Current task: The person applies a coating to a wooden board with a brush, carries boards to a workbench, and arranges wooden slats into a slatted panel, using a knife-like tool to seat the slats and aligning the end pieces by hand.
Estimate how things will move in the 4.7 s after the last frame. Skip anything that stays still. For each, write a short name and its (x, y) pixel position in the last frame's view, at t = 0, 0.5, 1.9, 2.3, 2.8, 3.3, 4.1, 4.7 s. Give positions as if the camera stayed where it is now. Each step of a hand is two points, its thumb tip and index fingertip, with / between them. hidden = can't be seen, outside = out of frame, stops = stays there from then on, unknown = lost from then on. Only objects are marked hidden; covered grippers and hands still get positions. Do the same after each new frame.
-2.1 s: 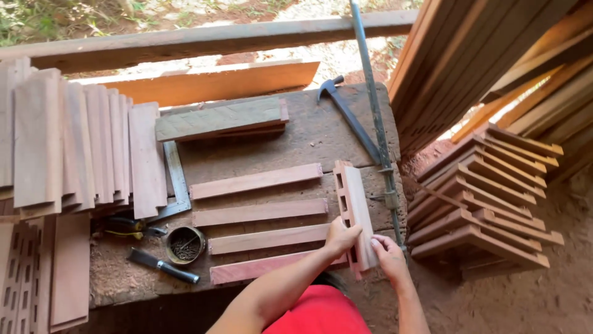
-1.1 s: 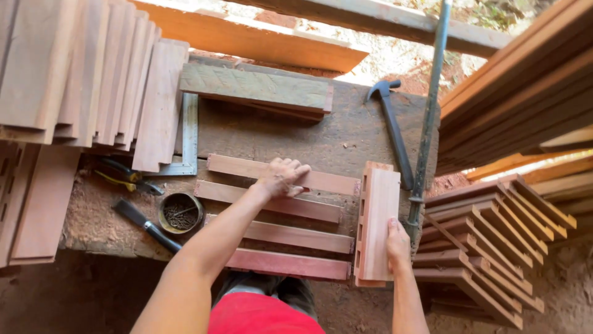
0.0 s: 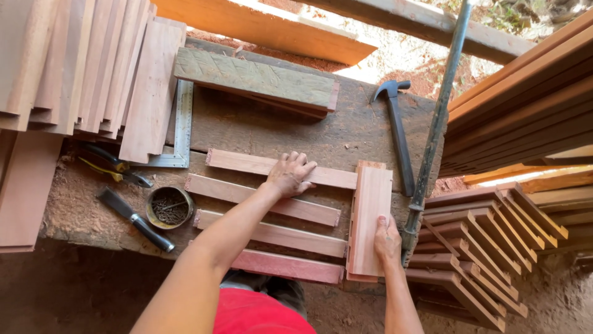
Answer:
pinkish-brown wooden slat: (263, 199) (263, 198) (279, 193) stops
tan wooden slat: (271, 234) (271, 234) (271, 234) (273, 232) (271, 223) (277, 220) stops
left hand: (309, 186)/(312, 166) (296, 218)/(302, 195) (316, 209)/(320, 189) (307, 242)/(314, 222) (288, 237)/(295, 216) (300, 234)/(307, 213) (305, 231)/(310, 216) (275, 268)/(286, 252)

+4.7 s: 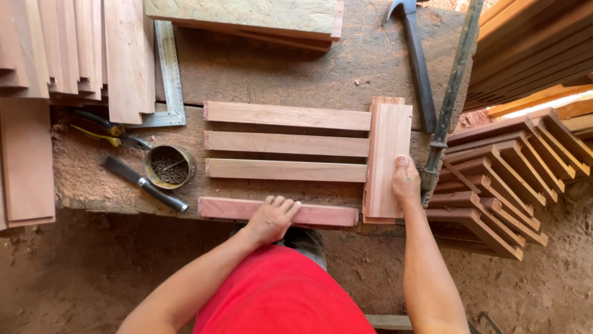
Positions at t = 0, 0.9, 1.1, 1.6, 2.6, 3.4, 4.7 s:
pale pink mortised end board: (387, 160) (388, 162) (387, 162) (387, 162) (384, 160) (393, 142) (389, 155)
reddish-pink wooden slat: (278, 212) (282, 198) (282, 198) (282, 197) (282, 193) (289, 184) (315, 148)
left hand: (289, 220)/(298, 203) (293, 211)/(302, 189) (294, 209)/(303, 188) (294, 209)/(303, 189) (297, 203)/(303, 185) (293, 203)/(289, 183) (313, 180)/(304, 148)
right hand: (398, 157)/(397, 151) (398, 160)/(398, 153) (397, 160)/(397, 153) (398, 160)/(400, 154) (390, 161)/(394, 165) (391, 184)/(401, 184) (386, 178)/(395, 182)

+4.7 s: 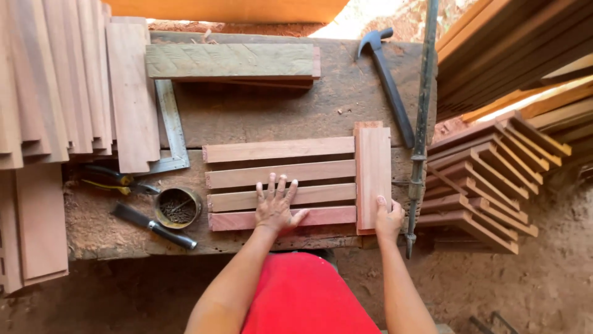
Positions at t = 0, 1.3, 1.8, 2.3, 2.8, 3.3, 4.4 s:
pale pink mortised end board: (372, 177) (392, 137) stops
long metal knife-like blade: hidden outside outside (341, 330) (362, 196) (366, 189) (369, 188)
left hand: (307, 212)/(294, 183) (397, 291)/(419, 256) (337, 279)/(352, 257) (282, 192)/(273, 163) (303, 185)/(297, 154) (305, 185)/(299, 155) (304, 187)/(301, 157)
right hand: (378, 198)/(388, 200) outside outside outside (358, 213)/(362, 205) (361, 209)/(364, 202) (363, 207)/(366, 201)

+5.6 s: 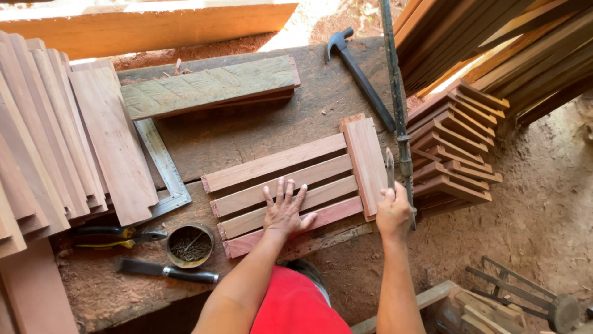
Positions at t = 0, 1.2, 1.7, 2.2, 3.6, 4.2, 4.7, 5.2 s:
long metal knife-like blade: (390, 173) (364, 205) (365, 203) (362, 196) (364, 204) (367, 202) (364, 200) (359, 197)
right hand: (386, 190)/(383, 186) (367, 223)/(368, 212) (368, 221)/(369, 210) (366, 213)/(364, 203) (368, 220)/(368, 209) (372, 218)/(372, 208) (369, 216)/(369, 206) (362, 215)/(361, 204)

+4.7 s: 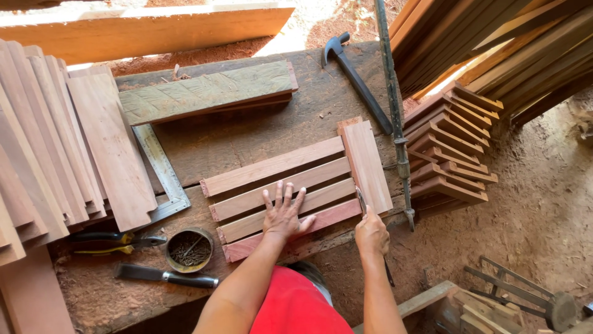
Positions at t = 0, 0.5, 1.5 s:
long metal knife-like blade: (361, 203) (356, 201) (367, 326)
left hand: (313, 218)/(301, 191) (315, 219)/(303, 192) (325, 209)/(312, 185)
right hand: (367, 220)/(367, 209) (360, 219)/(359, 208) outside

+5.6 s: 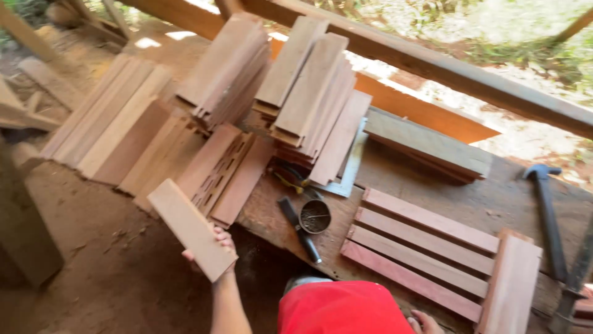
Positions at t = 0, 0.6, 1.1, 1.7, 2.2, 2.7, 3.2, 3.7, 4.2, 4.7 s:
brown mortised end board: (192, 230) (292, 224) (283, 240) (368, 225) (367, 222) (346, 212) (349, 216) (353, 215) (335, 203) (324, 197)
left hand: (218, 235)/(251, 223) (266, 248)/(300, 257) (225, 216)/(259, 218) (378, 245)/(356, 219) (376, 249)/(354, 219) (358, 236)/(335, 210) (355, 239)/(334, 210) (360, 240)/(338, 211) (337, 229)/(323, 198) (330, 220)/(315, 191)
right hand: (409, 318)/(414, 310) (383, 264)/(385, 252) (319, 273)/(327, 252) (363, 284)/(384, 257) (406, 309)/(428, 293) (402, 300)/(423, 283) (401, 303)/(419, 286) (400, 304)/(415, 284) (404, 310)/(422, 294) (403, 311)/(421, 298)

